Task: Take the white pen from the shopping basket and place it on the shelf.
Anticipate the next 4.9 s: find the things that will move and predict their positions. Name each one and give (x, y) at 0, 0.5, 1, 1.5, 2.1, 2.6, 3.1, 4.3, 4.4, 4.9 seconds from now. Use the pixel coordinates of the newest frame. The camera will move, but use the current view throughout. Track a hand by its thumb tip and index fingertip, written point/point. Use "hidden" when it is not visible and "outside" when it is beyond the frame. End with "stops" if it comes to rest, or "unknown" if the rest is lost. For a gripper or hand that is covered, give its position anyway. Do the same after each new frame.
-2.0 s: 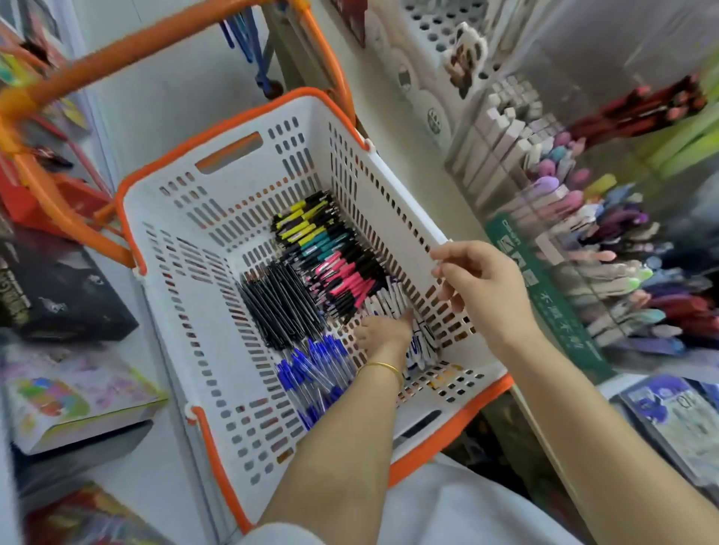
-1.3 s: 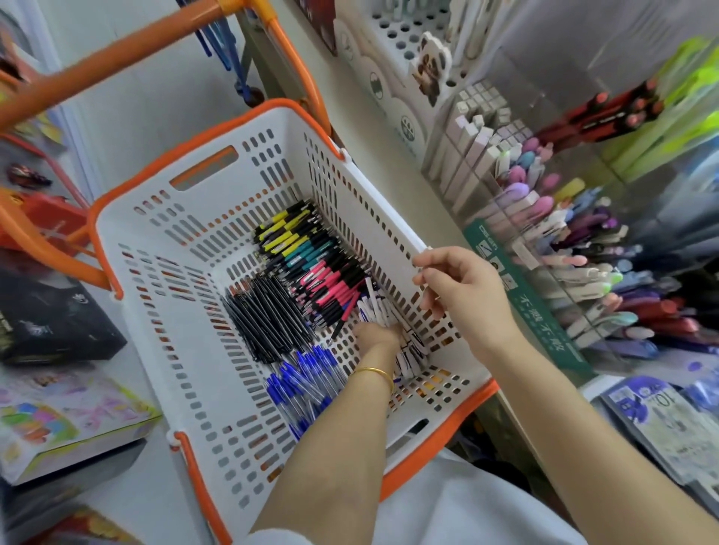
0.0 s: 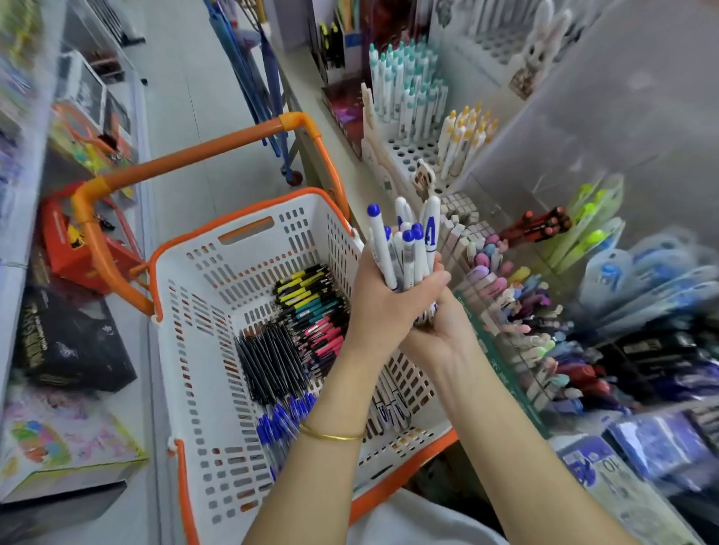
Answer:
bunch of white pens with blue markings: (407, 258) (425, 251) (400, 276) (402, 288) (399, 289) (394, 289) (377, 284) (401, 302) (397, 301) (378, 290)
left hand: (438, 277)/(415, 251) (452, 280)/(426, 248) (437, 283)/(433, 261) (437, 283)/(445, 274) (430, 285)/(438, 277) (422, 277)/(430, 273) (409, 264)/(415, 262) (432, 298)/(431, 288) (420, 294)/(426, 286) (403, 268)/(421, 267)
right hand: (422, 259)/(408, 242) (433, 254)/(418, 236) (442, 238)/(424, 236) (449, 210)/(438, 210) (458, 211)/(457, 188) (518, 190)/(534, 163) (426, 261)/(436, 257) (468, 209)/(468, 214) (498, 197)/(506, 200) (457, 249)/(478, 254)

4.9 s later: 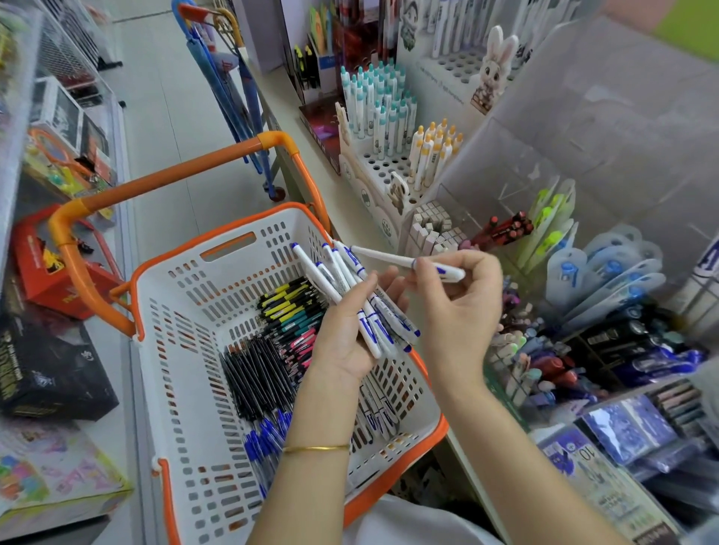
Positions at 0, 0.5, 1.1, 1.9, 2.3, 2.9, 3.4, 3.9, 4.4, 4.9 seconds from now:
bunch of white pens with blue markings: (357, 298) (348, 292) (365, 301) (361, 302) (355, 281) (404, 273) (379, 266) (394, 298) (406, 322) (409, 322)
left hand: (380, 276)/(397, 274) (368, 270)/(388, 268) (397, 286)/(396, 278) (391, 284)/(403, 273) (388, 274)/(373, 260) (430, 296)/(417, 263) (401, 275)/(385, 250) (424, 313)/(411, 309) (419, 333)/(418, 327) (436, 333)/(427, 324)
right hand: (427, 255)/(445, 258) (387, 309)/(380, 306) (399, 259)/(388, 246) (408, 268)/(416, 271) (405, 288)/(394, 283) (403, 269)/(396, 262) (393, 288)/(366, 276) (379, 261)/(388, 233) (379, 265)/(412, 268) (417, 161)/(434, 188)

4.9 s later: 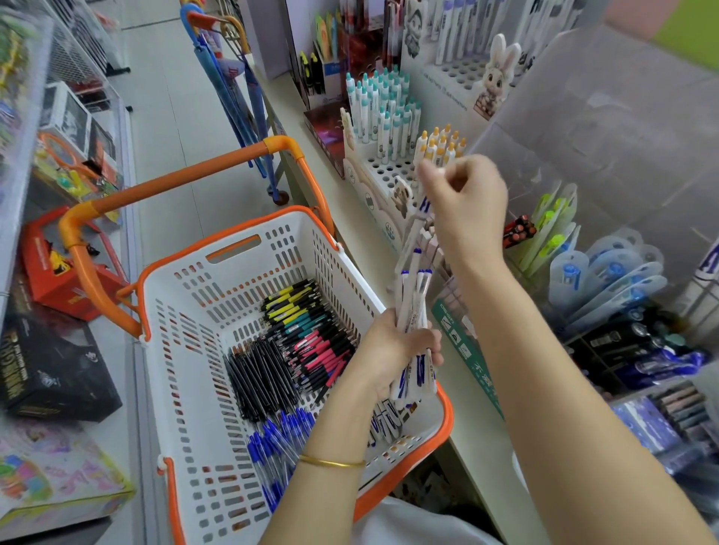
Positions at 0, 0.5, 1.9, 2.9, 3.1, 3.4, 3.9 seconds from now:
bunch of white pens with blue markings: (412, 324) (374, 293) (396, 297) (402, 310) (379, 296) (374, 296) (410, 315)
left hand: (439, 335)/(430, 326) (406, 286)/(407, 282) (413, 300)/(399, 293) (428, 300)/(424, 289) (408, 283)/(425, 281) (395, 282)/(406, 268) (434, 310)/(437, 309)
right hand: (421, 165)/(438, 191) (415, 283)/(416, 278) (366, 252)/(398, 248) (463, 207)/(469, 210) (420, 286)/(419, 275) (416, 293)/(404, 282) (379, 239)/(366, 246)

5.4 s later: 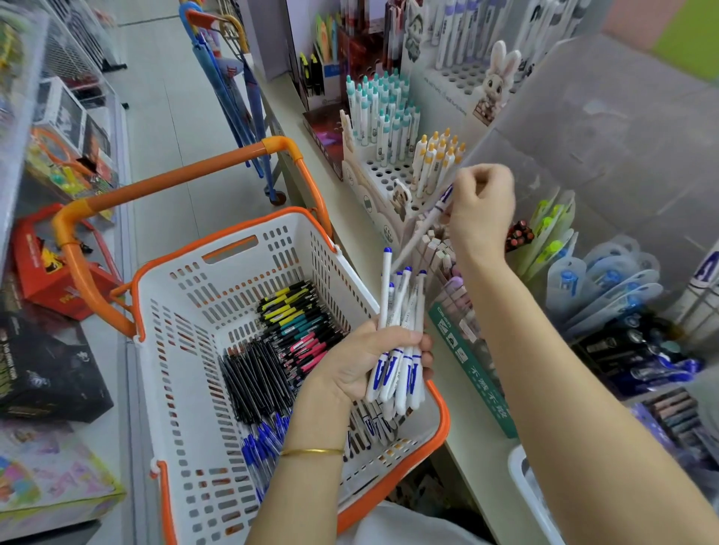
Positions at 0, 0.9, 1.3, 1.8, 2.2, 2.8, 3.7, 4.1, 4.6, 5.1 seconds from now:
bunch of white pens with blue markings: (399, 339) (359, 296) (373, 276) (401, 292) (407, 282) (394, 311) (416, 269) (400, 273) (481, 259) (527, 259)
left hand: (430, 342)/(426, 335) (376, 279)/(384, 277) (407, 273)/(386, 257) (433, 305)/(415, 274) (421, 298)/(416, 276) (400, 274)/(404, 287) (356, 276)/(347, 216) (441, 270)/(434, 253) (518, 273)/(504, 242) (570, 290)/(578, 284)
right hand: (464, 177)/(458, 182) (411, 307)/(395, 291) (412, 292)/(374, 290) (400, 272)/(394, 273) (391, 280)/(372, 277) (404, 341)/(384, 357) (410, 326)/(419, 321) (405, 343)/(407, 335) (472, 264)/(440, 253) (537, 283)/(507, 263)

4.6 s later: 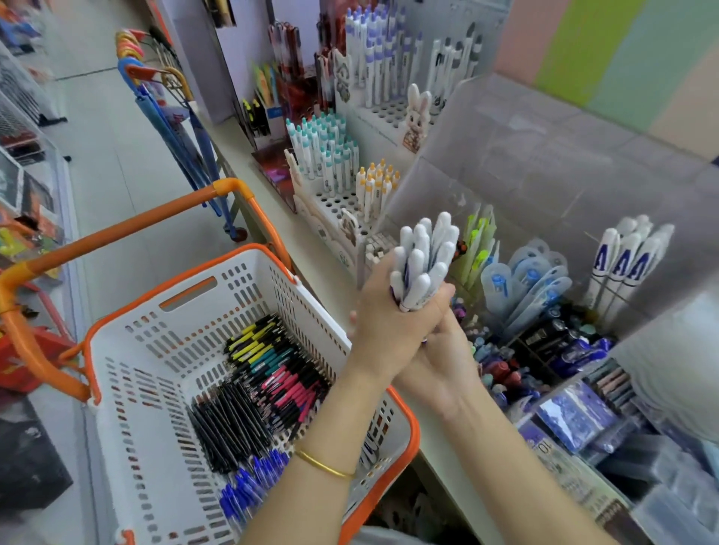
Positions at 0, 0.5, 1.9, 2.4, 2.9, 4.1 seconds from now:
bunch of white pens with blue markings: (419, 275) (457, 270) (581, 283) (612, 289) (581, 275) (574, 270)
white pen with blue markings: hidden hidden hidden (666, 294) (693, 285) (671, 280)
left hand: (450, 284)/(433, 259) (496, 293)/(499, 287) (620, 290)/(634, 274) (669, 303)/(688, 281) (620, 282)/(615, 267) (623, 277)/(622, 272)
right hand: (414, 281)/(384, 274) (471, 290)/(441, 276) (708, 234)/(706, 242) (691, 242)/outside outside outside

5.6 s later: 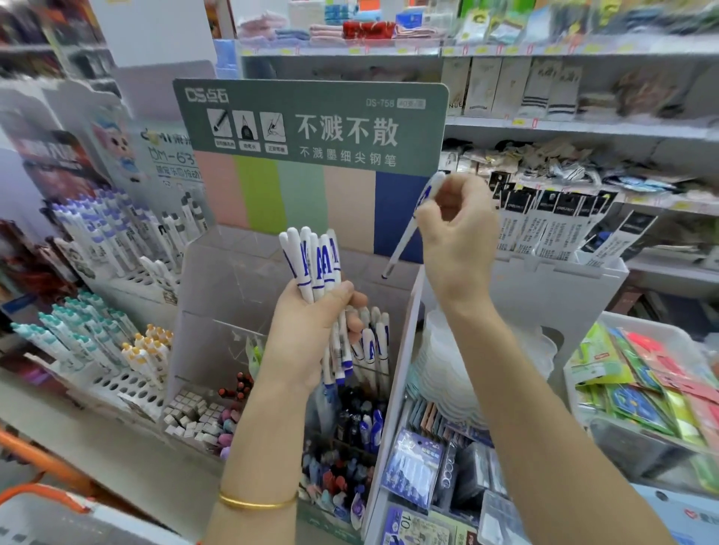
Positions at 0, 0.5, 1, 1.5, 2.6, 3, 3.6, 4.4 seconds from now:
bunch of white pens with blue markings: (320, 298) (336, 290) (322, 291) (333, 289) (333, 285) (336, 287) (325, 287) (341, 289)
white pen with blue markings: (411, 227) (384, 281) (379, 275) (379, 275) (379, 275) (379, 275) (379, 275) hidden
white pen with blue markings: hidden hidden (419, 204) (388, 271) (384, 270) (384, 270) (384, 270) hidden
white pen with blue markings: hidden hidden hidden hidden (397, 254) (390, 270) (389, 279) hidden
left hand: (345, 284)/(347, 281) (363, 274)/(367, 268) (349, 272)/(350, 270) (359, 270)/(359, 263) (355, 275)/(352, 277) (359, 270)/(361, 264) (353, 270)/(356, 273) (368, 272)/(377, 269)
right hand: (430, 197)/(431, 189) (388, 231)/(385, 232) (432, 180)/(428, 184) (394, 252)/(403, 257) (404, 215)/(404, 218) (397, 250)/(399, 241) (448, 185)/(431, 203) (372, 229)/(371, 257)

